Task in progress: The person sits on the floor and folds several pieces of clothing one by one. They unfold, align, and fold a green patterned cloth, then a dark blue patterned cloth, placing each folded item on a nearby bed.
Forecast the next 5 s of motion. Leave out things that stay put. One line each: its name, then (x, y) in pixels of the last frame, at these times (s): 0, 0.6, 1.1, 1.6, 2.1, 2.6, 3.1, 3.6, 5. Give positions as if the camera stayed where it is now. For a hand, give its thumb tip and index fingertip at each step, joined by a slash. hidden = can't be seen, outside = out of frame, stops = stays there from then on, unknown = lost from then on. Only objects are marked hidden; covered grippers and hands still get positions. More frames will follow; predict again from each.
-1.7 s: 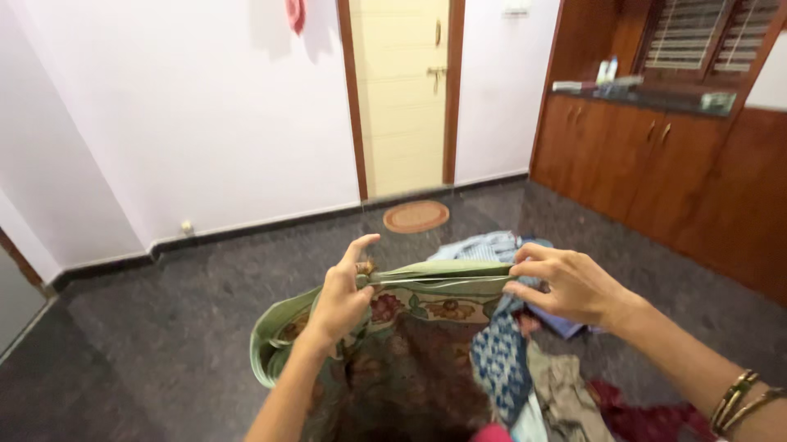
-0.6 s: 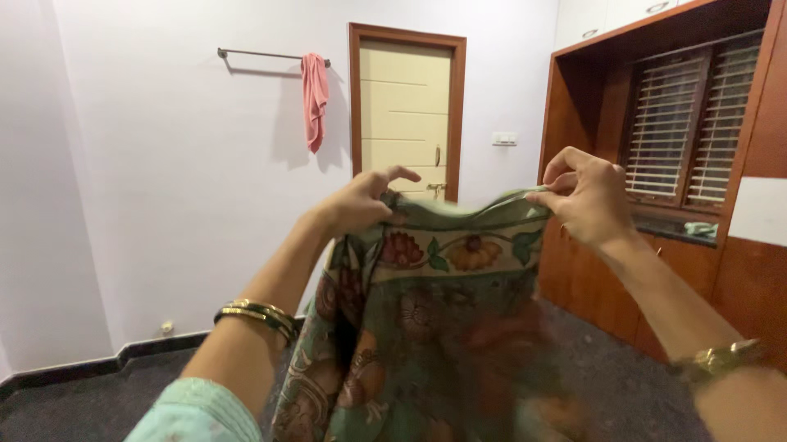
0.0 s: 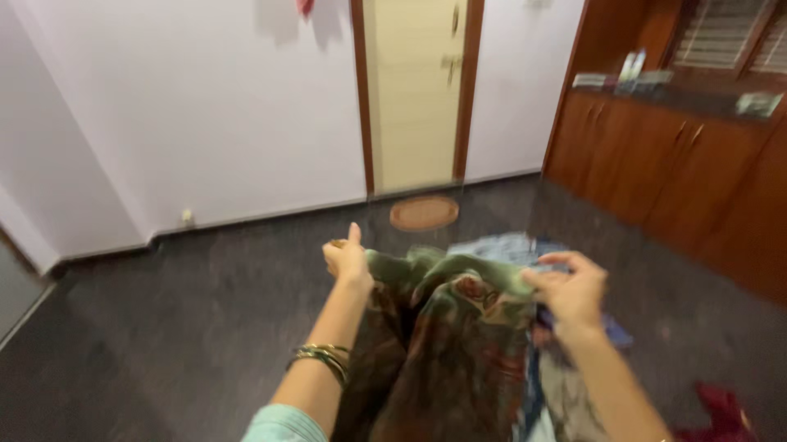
green saree with floral border: (437, 356) outside outside outside (418, 437) (417, 430) (406, 422) (411, 418) (405, 424)
left hand: (363, 223)/(350, 236) (409, 384)/(412, 366) (444, 414)/(424, 373) (432, 399)/(420, 352) (389, 347)/(377, 310) (383, 330)/(364, 303) (364, 319)/(340, 296) (375, 316)/(355, 296) (345, 322)/(322, 308)
right hand: (526, 277)/(538, 265) (447, 414)/(469, 407) (452, 416)/(476, 409) (454, 427)/(472, 387) outside outside/(481, 428) (510, 427)/(502, 409) (495, 422)/(492, 408) (513, 410)/(520, 405)

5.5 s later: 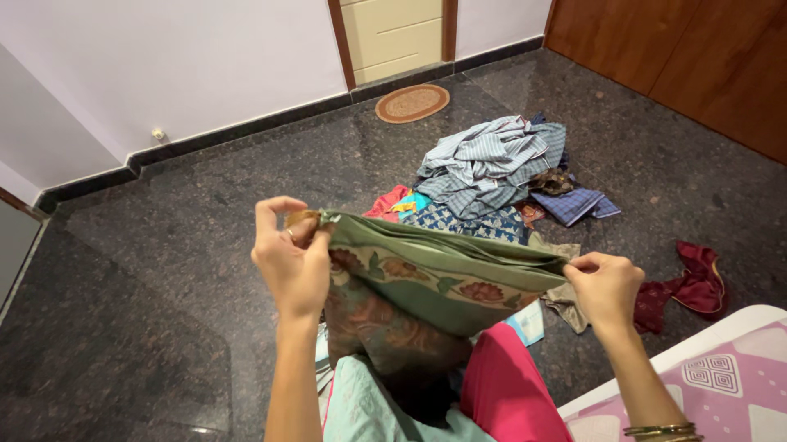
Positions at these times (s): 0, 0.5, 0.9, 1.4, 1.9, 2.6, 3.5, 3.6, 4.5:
green saree with floral border: (418, 301) (414, 301) (393, 281) (455, 73) (501, 72) (390, 129) (393, 270) (380, 281) (392, 285)
left hand: (326, 221)/(302, 208) (313, 241)/(287, 240) (252, 191)/(216, 211) outside outside outside (243, 198)/(205, 210) (255, 225)/(218, 239) (249, 221)/(209, 235)
right hand: (567, 265)/(573, 260) (574, 248)/(574, 242) (555, 224)/(553, 215) outside outside outside (483, 171)/(493, 149) (491, 183)/(500, 166) (525, 175)/(534, 165)

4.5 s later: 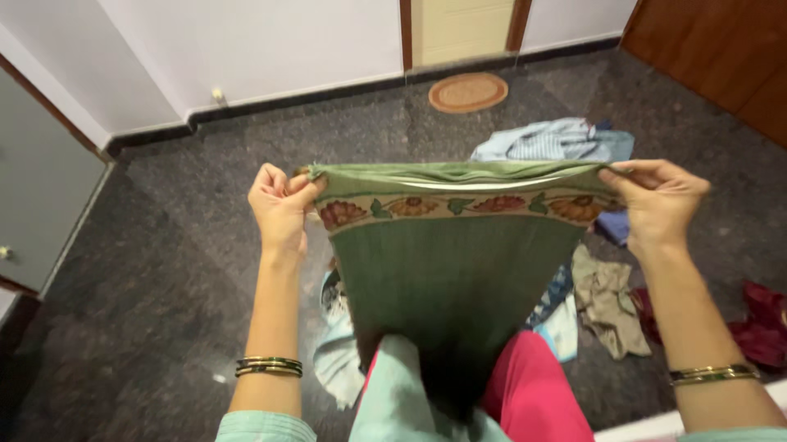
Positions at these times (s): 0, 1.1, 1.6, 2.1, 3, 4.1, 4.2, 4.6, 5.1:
green saree with floral border: (449, 270) (461, 311) (449, 306) (449, 309) (442, 326) (491, 45) (490, 41) (517, 19) (609, 18)
left hand: (319, 182)/(281, 191) (371, 339)/(347, 345) (463, 357)/(437, 371) (487, 365)/(453, 373) (454, 369)/(424, 378) outside outside outside outside
right hand: (611, 177)/(625, 168) (577, 326)/(592, 321) (483, 359)/(491, 349) (499, 380)/(487, 353) (463, 274)/(463, 270) outside outside outside outside

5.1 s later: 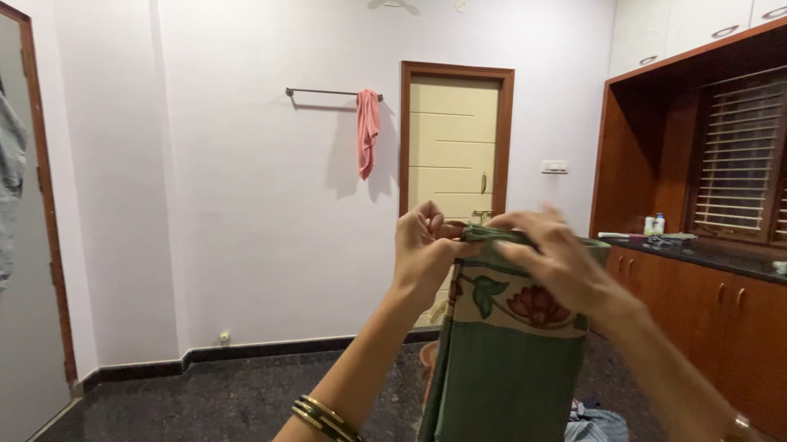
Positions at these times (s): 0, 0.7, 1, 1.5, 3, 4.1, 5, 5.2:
green saree with floral border: (510, 356) (491, 352) (501, 354) (523, 353) (494, 441) outside outside outside
left hand: (468, 242)/(435, 228) (435, 352)/(430, 324) (450, 414)/(457, 389) (443, 381)/(437, 372) (449, 393)/(457, 392) (423, 393)/(432, 367) (436, 358)/(438, 344) (427, 395)/(432, 382)
right hand: (507, 256)/(503, 234) (463, 224)/(515, 211) (469, 219)/(519, 201) (495, 203)/(546, 184) (553, 296)/(555, 280) (537, 354)/(526, 358) (545, 344)/(532, 346) (531, 384)/(523, 383)

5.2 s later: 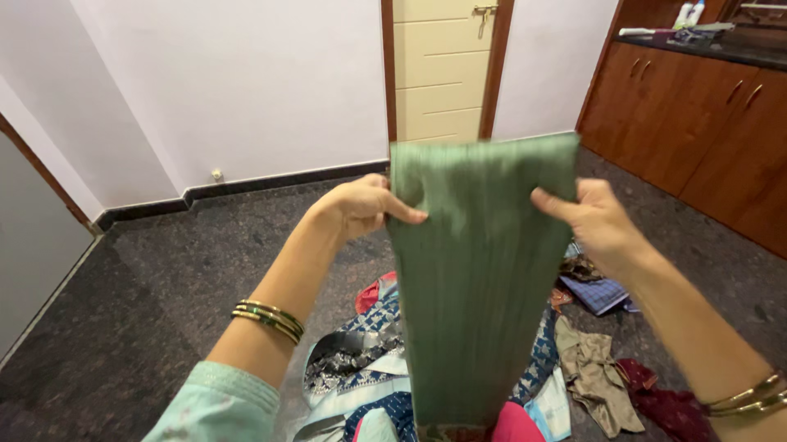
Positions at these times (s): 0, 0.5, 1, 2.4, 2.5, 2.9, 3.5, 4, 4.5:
green saree with floral border: (473, 282) (457, 289) (387, 271) (417, 297) (417, 303) (409, 311) (448, 286) (490, 297) (516, 295)
left hand: (420, 215)/(426, 203) (404, 214)/(416, 195) (325, 148)/(336, 150) (366, 183)/(375, 180) (369, 184)/(378, 187) (363, 228)/(388, 197) (411, 191)/(419, 178) (500, 207)/(511, 200) (523, 321)/(486, 269)
right hand: (539, 196)/(529, 196) (518, 201)/(510, 209) (407, 179)/(415, 184) (450, 206)/(446, 203) (450, 209)/(446, 202) (460, 240)/(471, 200) (522, 207)/(537, 195) (543, 191)/(556, 189) (557, 258)/(555, 240)

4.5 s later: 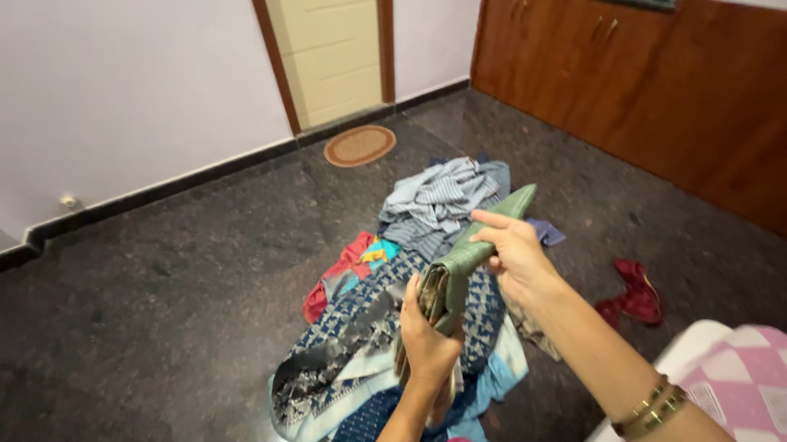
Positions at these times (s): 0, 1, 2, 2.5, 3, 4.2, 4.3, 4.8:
green saree with floral border: (449, 289) outside outside outside outside outside outside outside
left hand: (461, 315)/(414, 272) outside outside outside outside outside outside outside
right hand: (480, 240)/(473, 219) outside outside outside outside outside outside outside

